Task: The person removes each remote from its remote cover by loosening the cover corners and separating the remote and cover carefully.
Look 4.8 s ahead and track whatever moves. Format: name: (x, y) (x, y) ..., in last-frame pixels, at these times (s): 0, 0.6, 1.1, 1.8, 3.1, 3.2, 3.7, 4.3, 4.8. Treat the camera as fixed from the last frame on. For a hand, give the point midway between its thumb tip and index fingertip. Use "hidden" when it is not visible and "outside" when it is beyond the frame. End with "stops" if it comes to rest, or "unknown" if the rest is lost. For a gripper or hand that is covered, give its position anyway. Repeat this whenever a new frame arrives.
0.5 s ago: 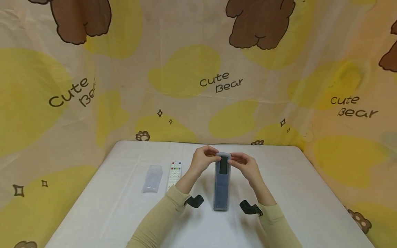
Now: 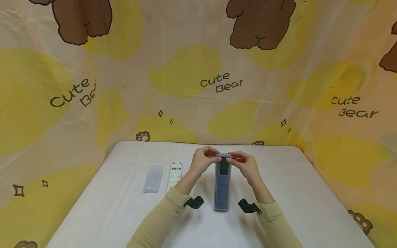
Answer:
black remote control: (222, 182) (222, 182) (222, 182) (222, 183) (222, 177) (222, 177) (222, 171) stops
translucent silicone remote cover: (222, 185) (222, 185) (222, 185) (222, 185) (222, 180) (222, 179) (222, 174) stops

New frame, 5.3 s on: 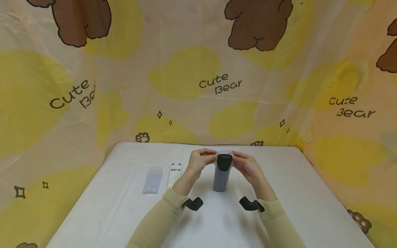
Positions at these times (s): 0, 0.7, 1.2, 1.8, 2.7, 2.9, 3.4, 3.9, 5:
left hand: (214, 154) (212, 161) (212, 163) (212, 167) (212, 168) (212, 168) (211, 171) (211, 173) (211, 178)
right hand: (229, 155) (229, 160) (229, 164) (229, 167) (229, 170) (228, 170) (227, 173) (227, 175) (227, 179)

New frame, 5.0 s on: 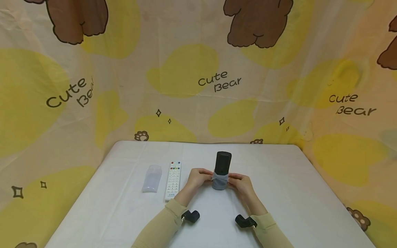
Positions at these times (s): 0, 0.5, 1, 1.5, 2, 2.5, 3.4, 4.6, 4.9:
right hand: (226, 178) (226, 179) (226, 180) (226, 180) (225, 179) (225, 178) (227, 168) (227, 155) (228, 153)

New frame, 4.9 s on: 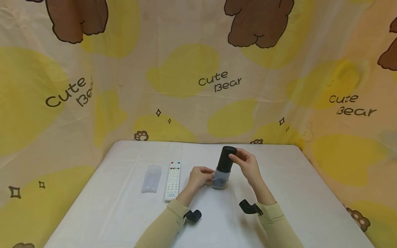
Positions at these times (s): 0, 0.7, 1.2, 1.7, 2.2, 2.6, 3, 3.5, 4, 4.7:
right hand: (228, 153) (231, 151) (231, 150) (232, 149) (234, 149) (234, 149) (234, 149) (236, 148) (237, 148) (243, 152)

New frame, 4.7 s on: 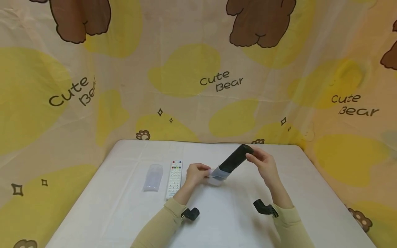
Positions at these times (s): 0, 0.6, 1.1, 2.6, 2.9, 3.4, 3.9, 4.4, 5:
black remote control: (232, 163) (236, 163) (237, 165) (234, 175) (232, 177) (230, 182) (228, 183) stops
translucent silicone remote cover: (217, 176) (217, 171) (216, 166) (213, 161) stops
left hand: (208, 171) (207, 167) (205, 163) (202, 156) (202, 156) (202, 154) (201, 153) stops
right hand: (244, 152) (250, 157) (253, 162) (247, 178) (245, 184) (240, 193) stops

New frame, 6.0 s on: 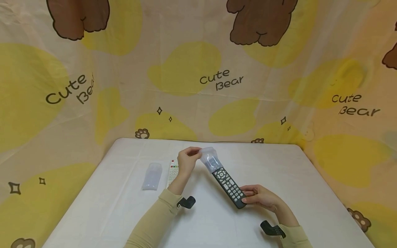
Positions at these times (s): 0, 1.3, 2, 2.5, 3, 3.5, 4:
translucent silicone remote cover: (210, 159) (208, 158) (207, 157) (206, 157) (204, 157) (204, 157) (201, 160)
left hand: (199, 151) (197, 150) (195, 149) (194, 149) (193, 149) (192, 149) (190, 152)

